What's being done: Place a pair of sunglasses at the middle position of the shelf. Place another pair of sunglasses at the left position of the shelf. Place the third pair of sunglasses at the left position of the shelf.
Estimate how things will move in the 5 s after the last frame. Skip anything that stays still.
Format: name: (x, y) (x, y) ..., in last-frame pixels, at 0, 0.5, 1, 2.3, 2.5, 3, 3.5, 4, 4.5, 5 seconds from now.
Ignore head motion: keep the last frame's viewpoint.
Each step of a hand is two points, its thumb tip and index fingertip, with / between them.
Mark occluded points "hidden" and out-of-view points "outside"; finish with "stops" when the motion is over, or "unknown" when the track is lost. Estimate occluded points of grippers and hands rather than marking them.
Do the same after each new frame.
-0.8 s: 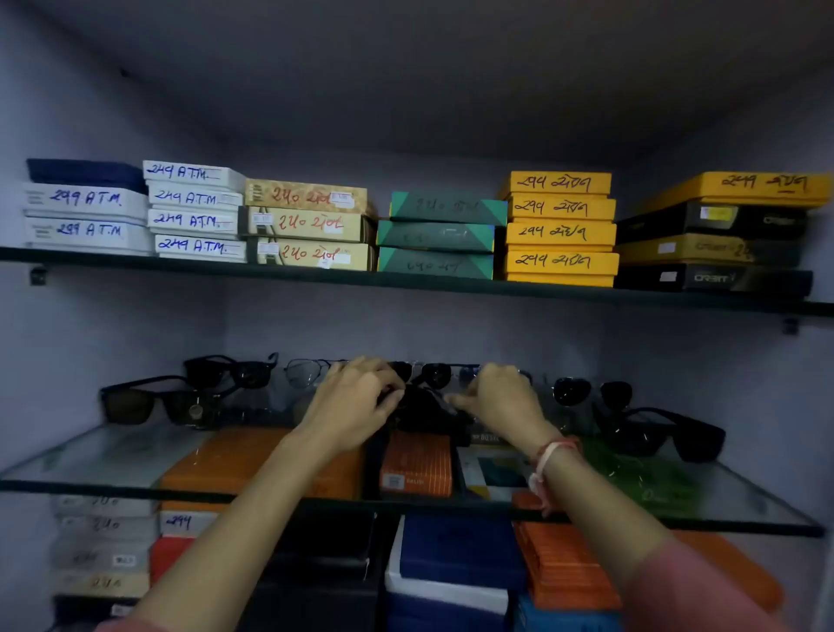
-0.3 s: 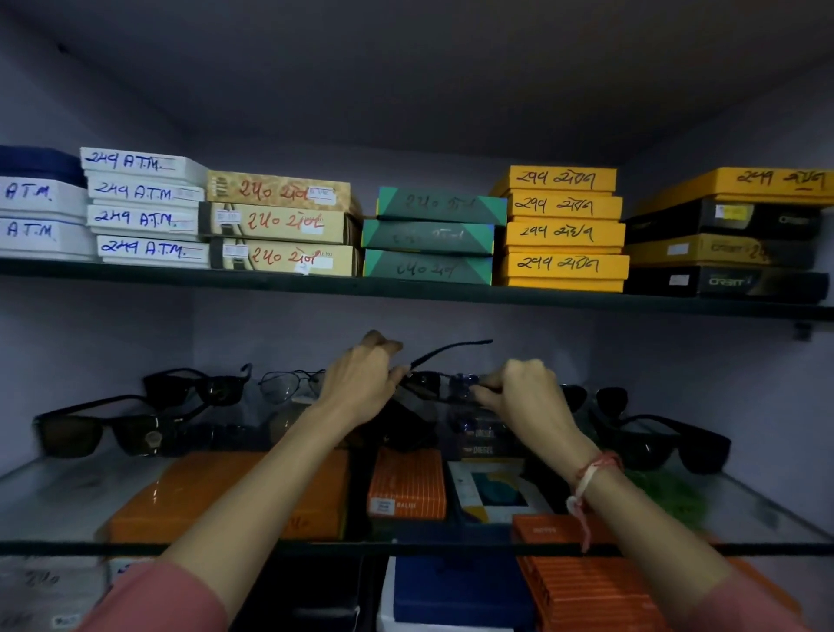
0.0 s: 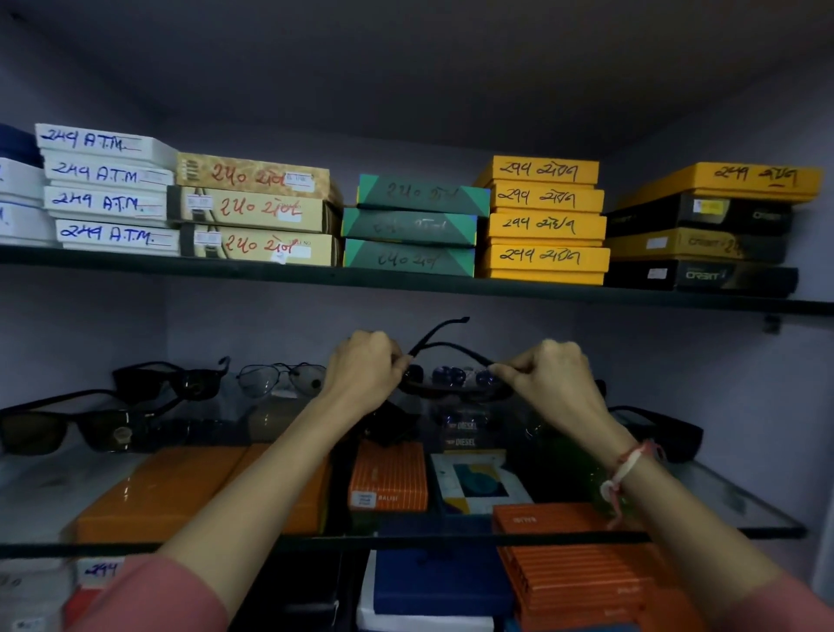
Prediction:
dark sunglasses with curved arms: (452, 387) (504, 415) (526, 434) (478, 432) stops
black rectangular sunglasses: (388, 422) (388, 422) (388, 422) (343, 401) (340, 397) (362, 395) (393, 422) (399, 428) (419, 425) (419, 425)
brown-tinted sunglasses: (279, 418) (279, 418) (279, 418) (279, 418) (279, 418) (279, 418) (279, 418) (279, 418) (257, 418) (235, 416)
left hand: (408, 352)/(397, 358) (449, 377)/(428, 392) (471, 398)/(454, 414) (314, 370)/(314, 365) (325, 377)/(322, 377) (329, 372)/(317, 367) (338, 389)/(312, 394) (352, 396)/(312, 398) (256, 372)/(254, 377) (244, 369)/(255, 363)
right hand: (493, 364)/(500, 373) (552, 384)/(550, 392) (562, 395)/(576, 398) (371, 411)/(376, 399) (355, 379)/(369, 388) (385, 379)/(409, 384) (444, 392)/(458, 392) (427, 396)/(460, 389) (257, 402)/(300, 392) (264, 417)/(269, 403)

